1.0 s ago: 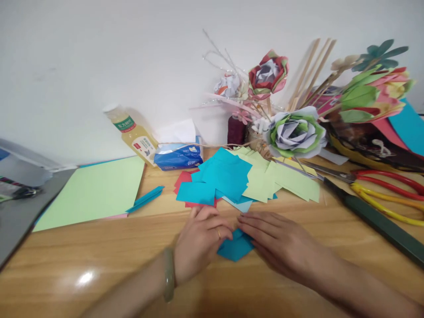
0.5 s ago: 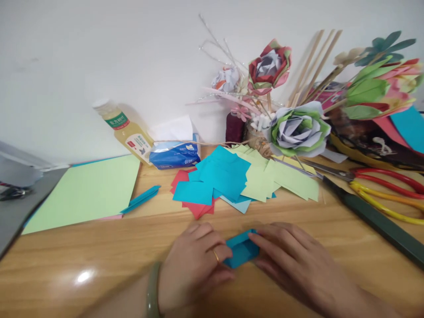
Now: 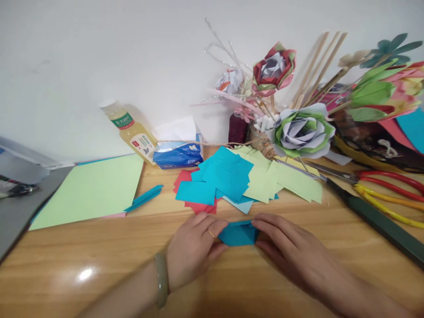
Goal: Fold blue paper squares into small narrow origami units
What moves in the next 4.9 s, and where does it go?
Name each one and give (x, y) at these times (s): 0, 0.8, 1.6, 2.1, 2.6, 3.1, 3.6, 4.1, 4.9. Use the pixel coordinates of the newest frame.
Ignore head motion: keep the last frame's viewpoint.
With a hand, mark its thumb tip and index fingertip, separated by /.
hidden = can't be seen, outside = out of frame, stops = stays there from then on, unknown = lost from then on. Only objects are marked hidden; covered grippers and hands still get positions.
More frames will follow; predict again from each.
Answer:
blue paper origami piece: (238, 234) (237, 234) (236, 233) (236, 233) (234, 229) (233, 229) (226, 229) (227, 230) (232, 228)
left hand: (228, 240)/(229, 227) (224, 242)/(235, 227) (224, 237)/(224, 240) (223, 237)/(230, 229) (225, 237)/(224, 238) (220, 230)/(222, 239) (218, 230)/(218, 233) (223, 251)/(231, 236) (228, 258)/(234, 237)
right hand: (261, 238)/(251, 223) (261, 237)/(243, 223) (259, 238)/(249, 237) (256, 238)/(244, 229) (252, 229)/(249, 233) (250, 227)/(252, 237) (253, 241)/(232, 229) (253, 241)/(231, 227) (254, 273)/(234, 233)

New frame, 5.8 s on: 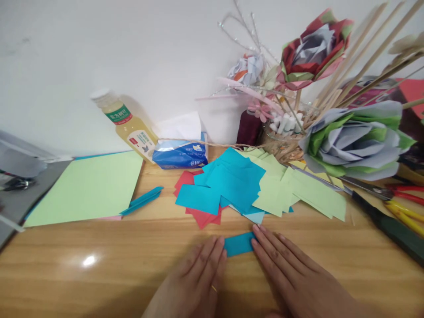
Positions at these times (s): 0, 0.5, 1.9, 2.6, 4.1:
left hand: (215, 281)/(227, 253) (233, 274)/(243, 254) (212, 281)/(227, 257) (232, 277)/(240, 258) (228, 247)/(225, 254)
right hand: (260, 304)/(251, 247) (259, 305)/(244, 261) (252, 302)/(239, 249) (260, 303)/(247, 247) (249, 240)/(252, 249)

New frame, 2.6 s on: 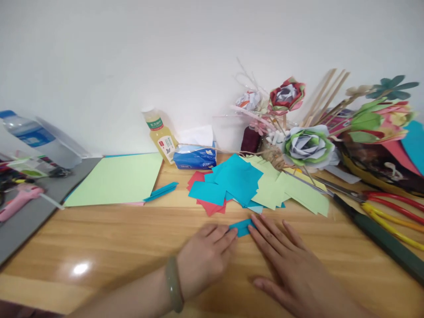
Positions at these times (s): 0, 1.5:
left hand: (234, 249)/(240, 239) (231, 230)/(228, 235)
right hand: (255, 275)/(247, 229) (248, 225)/(250, 233)

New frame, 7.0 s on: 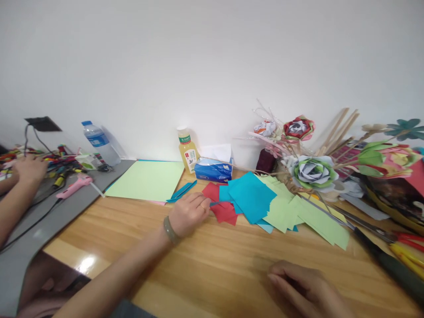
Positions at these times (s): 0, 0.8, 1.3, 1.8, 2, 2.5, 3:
blue paper rectangle: (214, 204) (269, 270) (272, 268) (274, 267) (274, 267) (273, 268) (273, 271)
left hand: (209, 205)/(210, 205) (247, 268)/(250, 278) (246, 261)/(248, 263) (246, 255)/(248, 261) (245, 255)/(247, 261) (243, 255)/(245, 262) (244, 256)/(244, 264)
right hand: (273, 272)/(271, 284) (295, 282)/(280, 277) (292, 271)/(304, 287) (295, 273)/(305, 289) (294, 272)/(306, 288) (294, 273)/(306, 291) (293, 274)/(307, 294)

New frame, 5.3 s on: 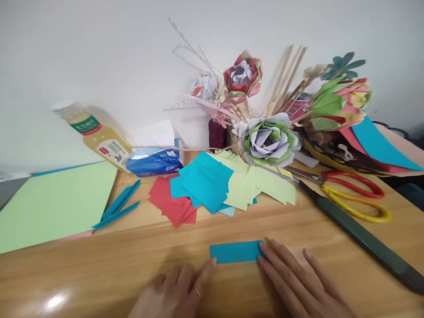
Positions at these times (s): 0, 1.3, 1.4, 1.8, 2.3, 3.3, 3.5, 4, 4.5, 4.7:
blue paper rectangle: (237, 252) (233, 263) (231, 270) (250, 265) (241, 271) (247, 274) (240, 253) (227, 238) (226, 231) (226, 229)
left hand: (182, 285)/(210, 261) (206, 288)/(216, 265) (231, 292)/(217, 286) (242, 275)/(256, 250) (241, 277)/(238, 282) (225, 277)/(233, 271) (227, 271)/(235, 260) (205, 260)/(208, 251) (209, 257)/(219, 241) (204, 256)/(216, 243)
right hand: (268, 312)/(262, 261) (258, 269)/(249, 266) (258, 271)/(252, 274) (260, 269)/(244, 244) (266, 279)/(245, 259) (280, 307)/(254, 281) (246, 266)/(243, 267) (232, 246)/(228, 241) (228, 253)/(228, 246) (222, 260)/(225, 243)

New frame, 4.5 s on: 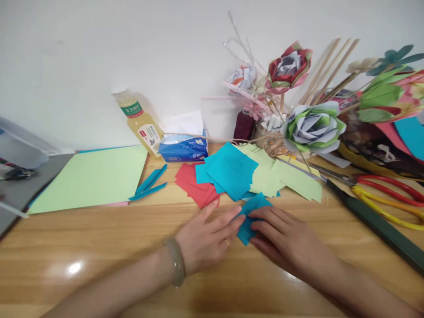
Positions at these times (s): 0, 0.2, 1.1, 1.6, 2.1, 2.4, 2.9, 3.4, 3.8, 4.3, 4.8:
blue paper rectangle: (250, 217) (250, 216) (245, 213) (243, 212) (244, 211) (243, 211) (244, 212) (250, 212) (249, 213) (256, 241) (257, 254)
left hand: (234, 238)/(243, 226) (229, 236)/(239, 227) (230, 244)/(237, 236) (232, 251)/(239, 236) (236, 252)/(241, 235) (236, 250)/(241, 234) (235, 250)/(240, 234) (234, 251)/(239, 234) (231, 248)/(238, 234) (235, 235)/(236, 224) (233, 237)/(235, 233)
right hand: (252, 236)/(251, 231) (246, 242)/(248, 228) (249, 232)/(249, 237) (248, 228)/(250, 231) (247, 225)/(251, 231) (246, 224)/(251, 232) (251, 223)/(247, 226) (270, 248)/(246, 235) (279, 250)/(253, 233) (269, 277)/(241, 266) (251, 220)/(242, 219)

